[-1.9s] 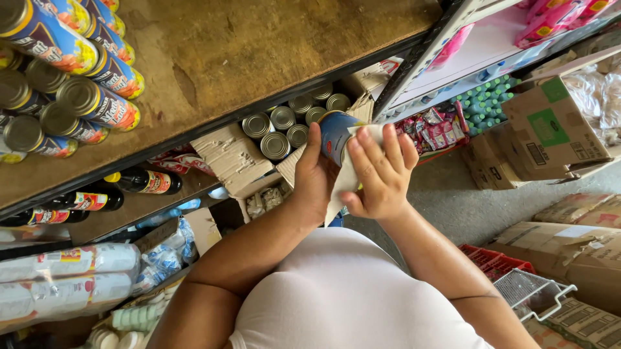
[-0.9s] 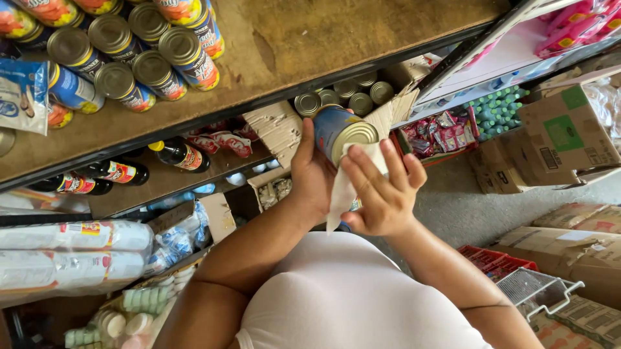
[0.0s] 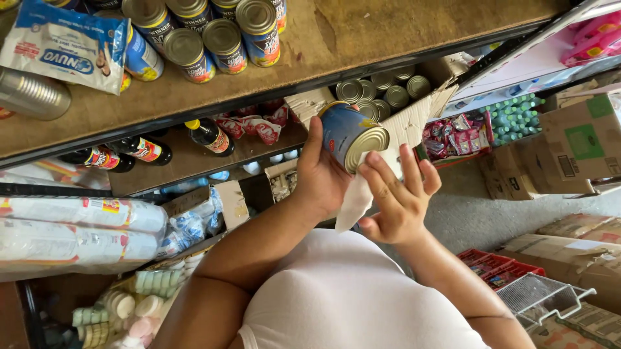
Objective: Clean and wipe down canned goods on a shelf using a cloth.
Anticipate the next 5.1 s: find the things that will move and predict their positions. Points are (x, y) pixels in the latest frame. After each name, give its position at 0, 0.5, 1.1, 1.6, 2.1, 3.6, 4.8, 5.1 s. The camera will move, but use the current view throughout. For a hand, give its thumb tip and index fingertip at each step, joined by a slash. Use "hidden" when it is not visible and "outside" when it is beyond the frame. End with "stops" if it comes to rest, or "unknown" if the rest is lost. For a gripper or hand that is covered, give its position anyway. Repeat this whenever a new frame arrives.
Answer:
blue-labelled food can: (353, 137) (383, 141) (411, 122) (437, 112) (480, 94) (425, 134) (364, 155) (349, 157)
white wiping cloth: (361, 192) (364, 199) (411, 176) (424, 168) (478, 139) (446, 147) (319, 205) (336, 197)
left hand: (310, 110)/(345, 118) (340, 102)/(380, 126) (370, 91)/(410, 111) (397, 86)/(437, 94) (475, 89)/(469, 81) (433, 152)/(444, 104) (359, 149)/(371, 129) (359, 149)/(361, 124)
right hand: (357, 228)/(360, 163) (364, 227)/(365, 177) (404, 173)/(439, 128) (414, 170)/(425, 141) (489, 120)/(503, 99) (462, 208)/(420, 163) (315, 227)/(322, 170) (332, 228)/(336, 180)

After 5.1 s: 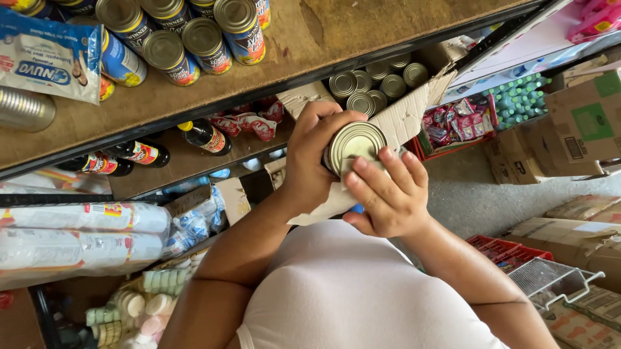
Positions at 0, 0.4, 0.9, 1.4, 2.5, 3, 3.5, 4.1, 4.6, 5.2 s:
blue-labelled food can: (354, 150) (363, 139) (391, 136) (417, 133) (493, 123) (522, 108) (486, 119) (474, 125) (392, 130) (348, 147)
white wiping cloth: (342, 192) (367, 162) (430, 131) (431, 146) (503, 128) (515, 138) (511, 122) (476, 150) (412, 137) (386, 132)
left hand: (365, 142)/(365, 115) (363, 154)/(370, 107) (397, 154)/(397, 129) (426, 157)/(426, 131) (485, 149)/(491, 122) (511, 134)/(540, 99) (506, 116)/(501, 107) (503, 160)/(494, 108) (411, 154)/(373, 110) (324, 134)/(350, 118)
right hand: (339, 225)/(341, 174) (359, 204)/(400, 104) (364, 234)/(350, 147) (463, 137)/(463, 61) (439, 186)/(445, 159) (512, 177)/(489, 118) (515, 146)/(510, 115) (484, 159)/(473, 149) (388, 143)/(416, 110) (358, 142)/(374, 107)

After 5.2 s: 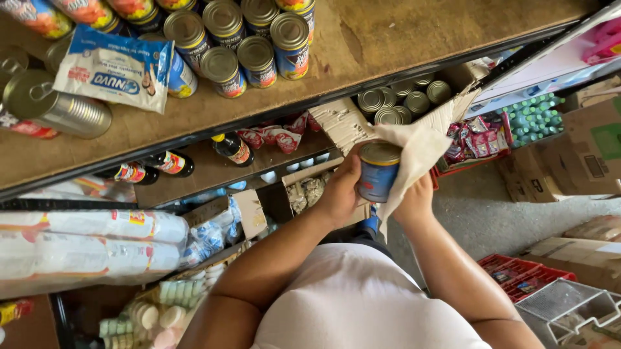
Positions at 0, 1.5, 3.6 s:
blue-labelled food can: (378, 171) (504, 133) outside
white wiping cloth: (415, 157) (482, 165) (527, 203)
left hand: (357, 158)/(380, 143) (507, 145)/(503, 111) outside
right hand: (387, 166)/(403, 133) (501, 158)/(477, 133) (538, 189)/(512, 183)

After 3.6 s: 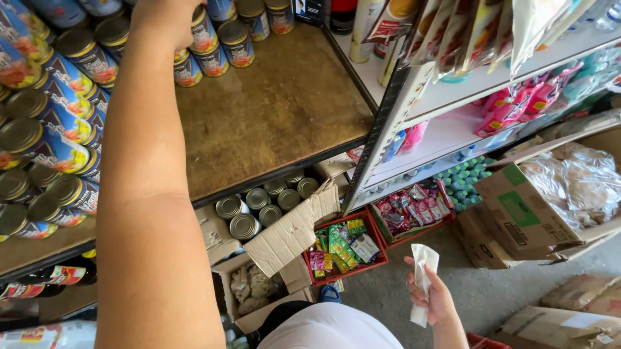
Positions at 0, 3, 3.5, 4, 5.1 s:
white wiping cloth: (422, 281) hidden hidden (373, 338) (364, 271)
right hand: (427, 266)/(408, 259) outside outside outside/(382, 314) (387, 280)/(386, 274)

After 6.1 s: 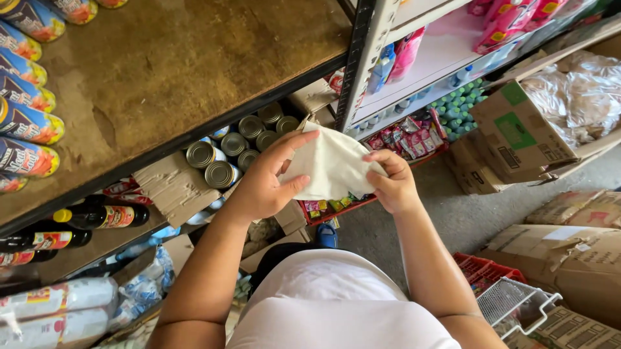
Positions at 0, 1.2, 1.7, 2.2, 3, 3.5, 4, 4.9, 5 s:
white wiping cloth: (332, 165) (306, 198) (329, 191) (323, 192) (347, 181) (338, 160) (309, 173) (285, 232) (279, 261)
blue-labelled food can: (221, 174) (221, 174) (221, 174) (221, 174) (220, 164) (211, 178) (233, 195) (278, 231) hidden
left hand: (309, 176)/(320, 136) (263, 217)/(272, 179) (280, 200)/(291, 162) (283, 211)/(286, 173) (238, 173)/(199, 152) (236, 184)/(197, 164) (255, 215)/(241, 171) (311, 221)/(294, 200) (298, 216)/(300, 203)
right hand: (368, 175)/(370, 157) (284, 160)/(274, 148) (335, 170)/(327, 159) (343, 178)/(336, 166) (346, 165)/(340, 152) (336, 167)/(330, 152) (273, 165)/(272, 142) (290, 241)/(251, 179) (296, 288)/(247, 242)

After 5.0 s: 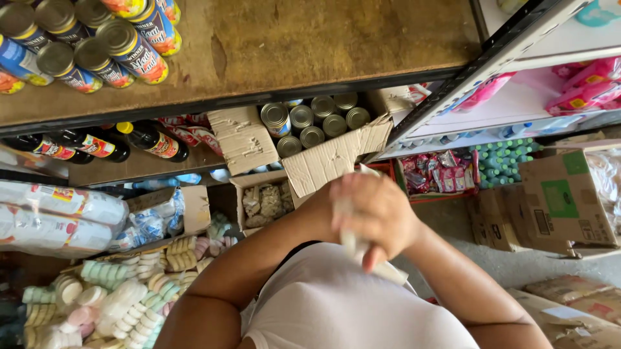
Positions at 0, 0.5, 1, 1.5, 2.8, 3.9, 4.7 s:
white wiping cloth: (359, 238) (398, 224) (348, 239) (304, 224) (190, 220) (195, 235) (196, 226)
blue-labelled food can: hidden hidden hidden (258, 228) (101, 189) (93, 205) (131, 200)
left hand: (368, 204)/(372, 193) (399, 208)/(394, 210) (347, 212)/(350, 206) (282, 229)/(294, 205) (185, 197)/(176, 169) (187, 210)/(174, 179) (213, 208)/(207, 177)
right hand: (369, 268)/(330, 211) (353, 189)/(384, 159) (375, 241)/(354, 199) (302, 204)/(302, 180) (188, 242)/(198, 194) (187, 263)/(209, 227) (187, 239)/(223, 191)

